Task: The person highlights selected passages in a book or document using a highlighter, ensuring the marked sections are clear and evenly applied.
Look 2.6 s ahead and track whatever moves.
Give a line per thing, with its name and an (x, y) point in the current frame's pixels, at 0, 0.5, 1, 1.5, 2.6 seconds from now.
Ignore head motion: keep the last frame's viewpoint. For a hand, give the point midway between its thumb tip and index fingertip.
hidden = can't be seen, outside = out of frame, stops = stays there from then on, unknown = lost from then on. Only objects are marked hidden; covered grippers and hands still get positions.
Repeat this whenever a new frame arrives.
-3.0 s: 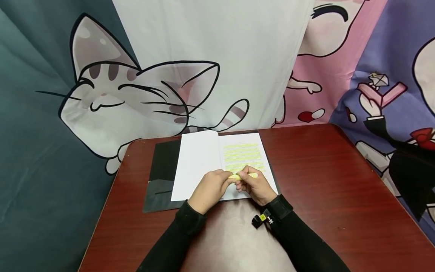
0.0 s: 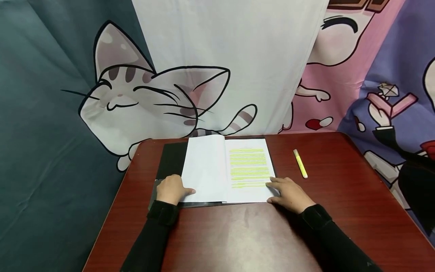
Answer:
white document page: (205, 168) (205, 168) (217, 158) (247, 164) (246, 171)
left hand: (181, 190) (182, 191) (211, 171) (239, 195) (153, 182)

